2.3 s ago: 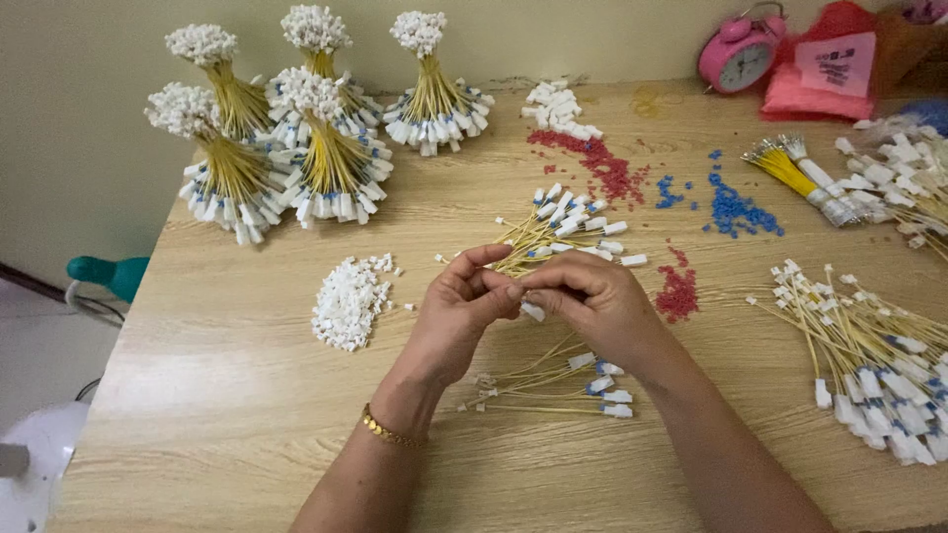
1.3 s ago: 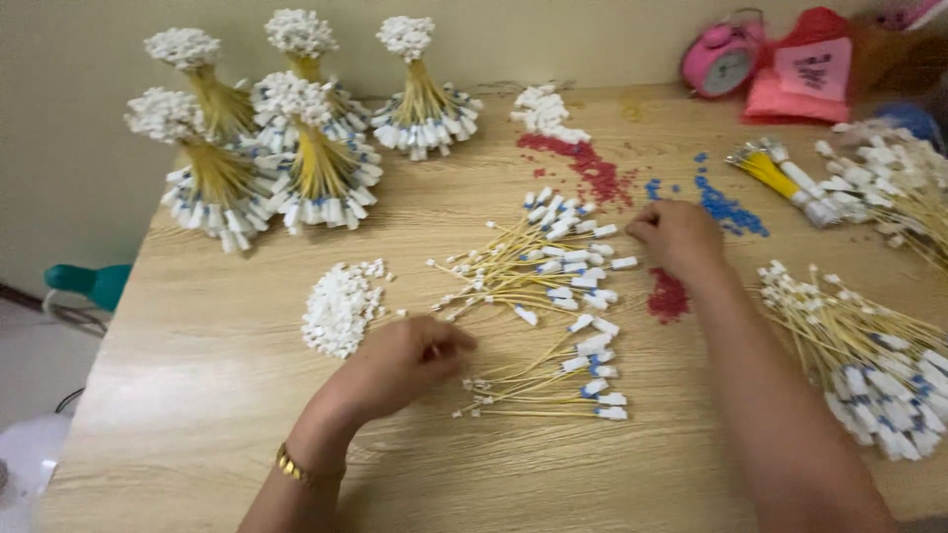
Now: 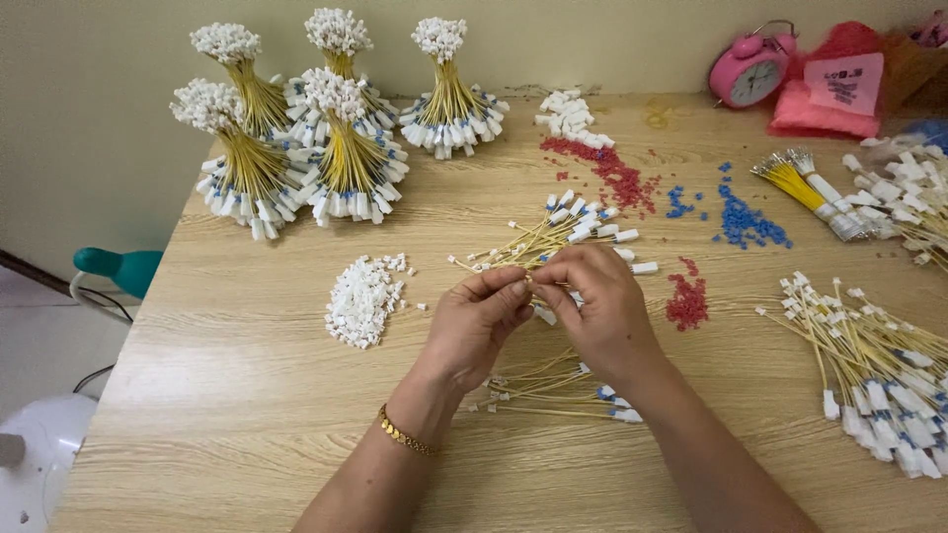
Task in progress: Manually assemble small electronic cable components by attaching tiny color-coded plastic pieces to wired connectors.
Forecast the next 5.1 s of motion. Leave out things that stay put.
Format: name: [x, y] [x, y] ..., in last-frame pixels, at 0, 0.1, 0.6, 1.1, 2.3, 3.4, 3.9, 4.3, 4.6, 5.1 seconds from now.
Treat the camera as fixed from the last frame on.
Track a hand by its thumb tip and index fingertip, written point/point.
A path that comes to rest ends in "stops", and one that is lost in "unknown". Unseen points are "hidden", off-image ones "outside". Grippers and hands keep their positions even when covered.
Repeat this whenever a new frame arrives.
yellow wire with white connectors: hidden hidden hidden hidden [526, 272] [524, 289] [535, 326] [545, 329] [549, 332] [562, 342]
left hand: [516, 287]/[521, 275] [518, 289]/[520, 274] [517, 286]/[515, 272] [521, 294]/[518, 275] [487, 273]/[481, 266] [457, 237]/[462, 232] [499, 264]/[496, 251] [505, 266]/[503, 253] [508, 267]/[505, 255] [513, 273]/[514, 256]
right hand: [537, 288]/[543, 276] [535, 290]/[541, 281] [537, 296]/[541, 287] [545, 303]/[539, 297] [690, 239]/[696, 235] [552, 261]/[546, 256] [538, 276]/[533, 261] [542, 267]/[537, 255] [535, 266]/[534, 259] [531, 279]/[532, 266]

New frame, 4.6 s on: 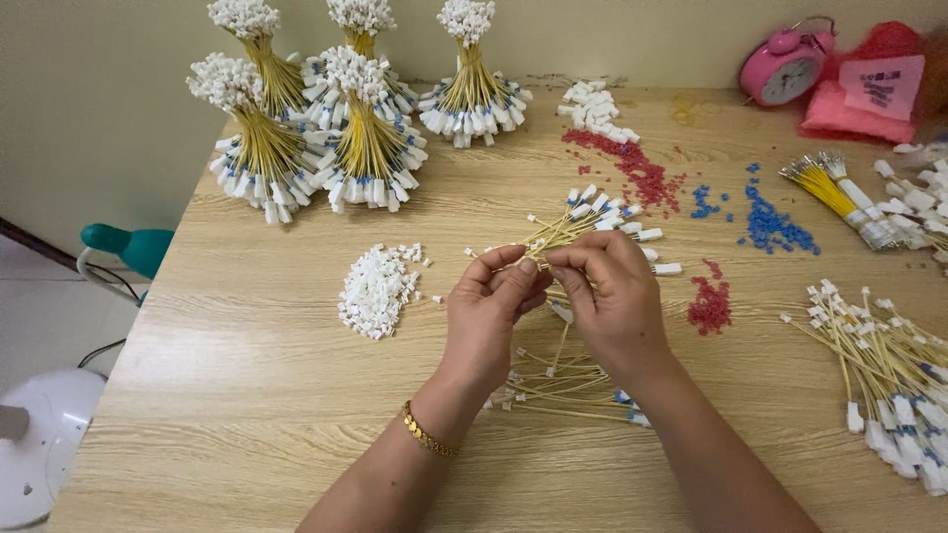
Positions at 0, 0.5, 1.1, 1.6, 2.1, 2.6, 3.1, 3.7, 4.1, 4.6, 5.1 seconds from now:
yellow wire with white connectors: [564, 335] [577, 345] [596, 351] [560, 267] [614, 299] [631, 310] hidden hidden hidden hidden hidden
yellow wire with white connectors: hidden hidden hidden hidden hidden hidden [568, 257] [572, 268] [579, 274] [564, 276] [564, 287]
left hand: [524, 265]/[521, 253] [529, 272]/[530, 255] [530, 273]/[528, 246] [526, 262]/[527, 235] [633, 366]/[584, 318] [621, 355]/[625, 341] [523, 258]/[524, 251] [525, 257]/[529, 248] [532, 271]/[537, 260] [534, 275]/[533, 257] [543, 287]/[541, 260]
right hand: [554, 266]/[553, 258] [548, 279]/[549, 265] [553, 285]/[549, 274] [556, 268]/[550, 256] [644, 255]/[641, 242] [685, 317]/[678, 306] [702, 275]/[698, 269] [704, 258]/[712, 262] [644, 254]/[645, 245] [574, 283]/[569, 272] [564, 292]/[562, 275]

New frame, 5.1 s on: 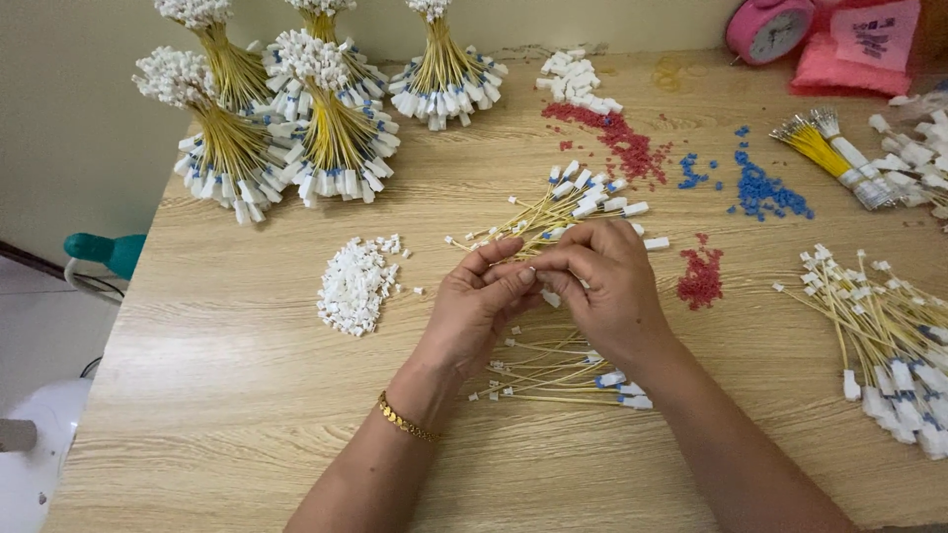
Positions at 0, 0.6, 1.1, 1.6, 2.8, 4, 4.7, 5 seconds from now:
yellow wire with white connectors: [542, 271] [550, 277] [555, 303] hidden hidden hidden hidden hidden
yellow wire with white connectors: hidden hidden hidden hidden [535, 237] [527, 262] [533, 279] [534, 283]
left hand: [521, 273]/[519, 245] [521, 276]/[520, 244] [489, 260]/[492, 234] [483, 250]/[479, 250] [506, 247]/[504, 230] [511, 262]/[509, 232] [514, 268]/[512, 236] [514, 267]/[516, 238]
right hand: [540, 277]/[537, 259] [548, 287]/[539, 273] [540, 300]/[531, 289] [715, 219]/[721, 215] [574, 223]/[564, 217] [528, 267]/[525, 255] [535, 275]/[531, 267] [534, 274]/[529, 263]

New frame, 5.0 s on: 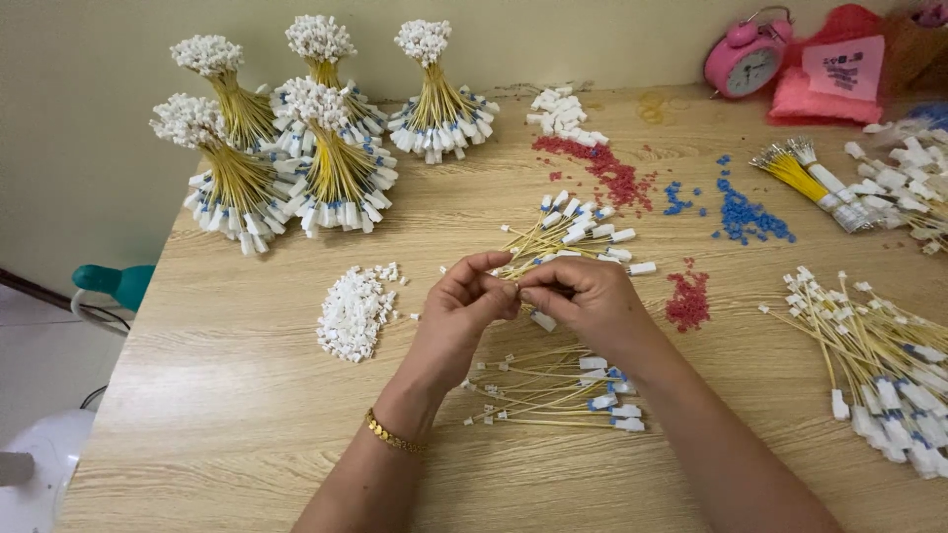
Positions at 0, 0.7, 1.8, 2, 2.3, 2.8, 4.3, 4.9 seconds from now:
yellow wire with white connectors: [527, 303] [525, 298] [542, 362] [541, 366] hidden hidden hidden hidden
yellow wire with white connectors: hidden hidden hidden hidden hidden [532, 262] [510, 269] [514, 278]
left hand: [507, 288]/[509, 259] [509, 289]/[510, 259] [490, 364]/[497, 358] [490, 331]/[495, 323] [506, 240]/[504, 226] [509, 268]/[501, 266] [484, 268]/[481, 254] [487, 275]/[482, 256]
right hand: [527, 295]/[522, 284] [526, 294]/[522, 283] [685, 254]/[698, 255] [672, 264]/[689, 265] [677, 266]/[689, 273] [660, 225]/[654, 222] [506, 275]/[502, 261] [508, 285]/[503, 273]

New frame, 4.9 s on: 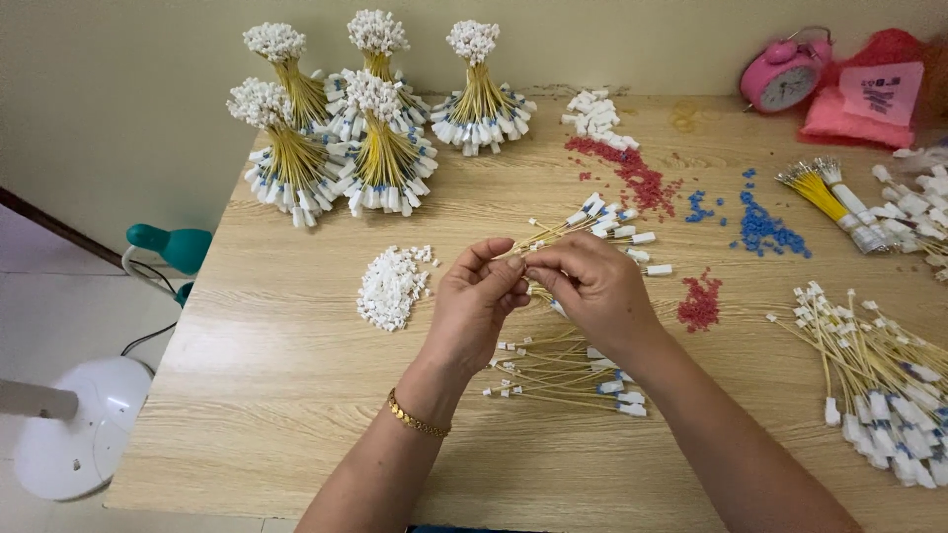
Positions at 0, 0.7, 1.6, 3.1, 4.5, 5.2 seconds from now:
yellow wire with white connectors: [539, 266] [557, 275] [548, 274] hidden hidden hidden
yellow wire with white connectors: hidden hidden hidden hidden [542, 250] [533, 231]
left hand: [513, 262]/[509, 244] [509, 266]/[509, 253] [519, 273]/[514, 255] [515, 246]/[512, 238] [515, 232]/[505, 232] [505, 228]/[516, 217]
right hand: [533, 272]/[529, 261] [531, 279]/[530, 256] [538, 278]/[533, 266] [598, 306]/[591, 294] [725, 236]/[733, 245] [551, 239]/[543, 223]

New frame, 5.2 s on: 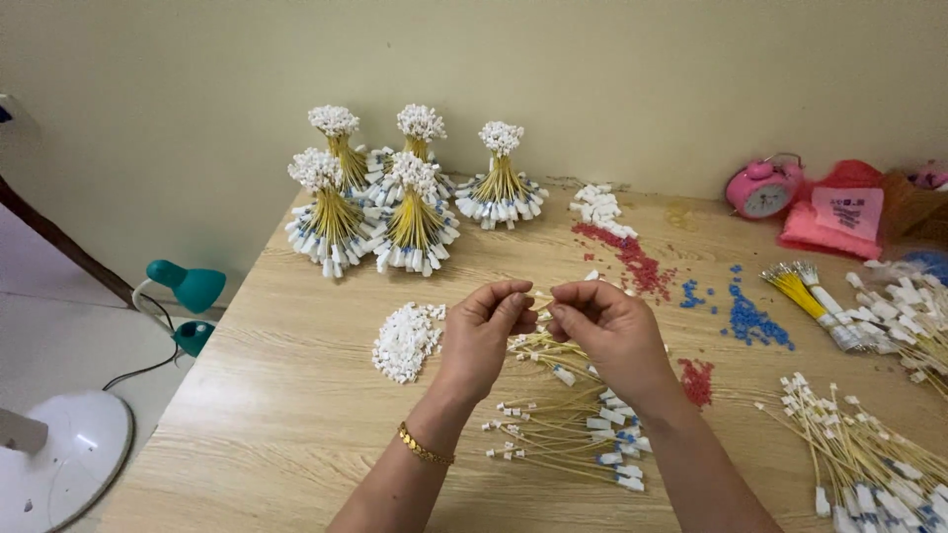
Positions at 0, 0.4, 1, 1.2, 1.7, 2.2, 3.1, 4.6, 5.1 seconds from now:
yellow wire with white connectors: [545, 302] [553, 313] [560, 331] [561, 341] [563, 370] hidden hidden hidden hidden
yellow wire with white connectors: hidden hidden hidden hidden hidden [523, 359] [570, 341] [550, 343] [561, 357]
left hand: [519, 297]/[529, 288] [534, 314]/[529, 287] [542, 326]/[537, 295] [540, 335]/[536, 302] [501, 324]/[501, 307] [491, 355]/[484, 356] [531, 335]/[531, 333] [537, 345]/[534, 319] [541, 356]/[540, 325]
right hand: [561, 312]/[554, 296] [558, 320]/[555, 307] [559, 333]/[557, 323] [567, 349]/[552, 337] [541, 364]/[538, 366] [705, 365]/[706, 356] [700, 337]/[708, 338] [551, 350]/[553, 340] [557, 357]/[550, 353]

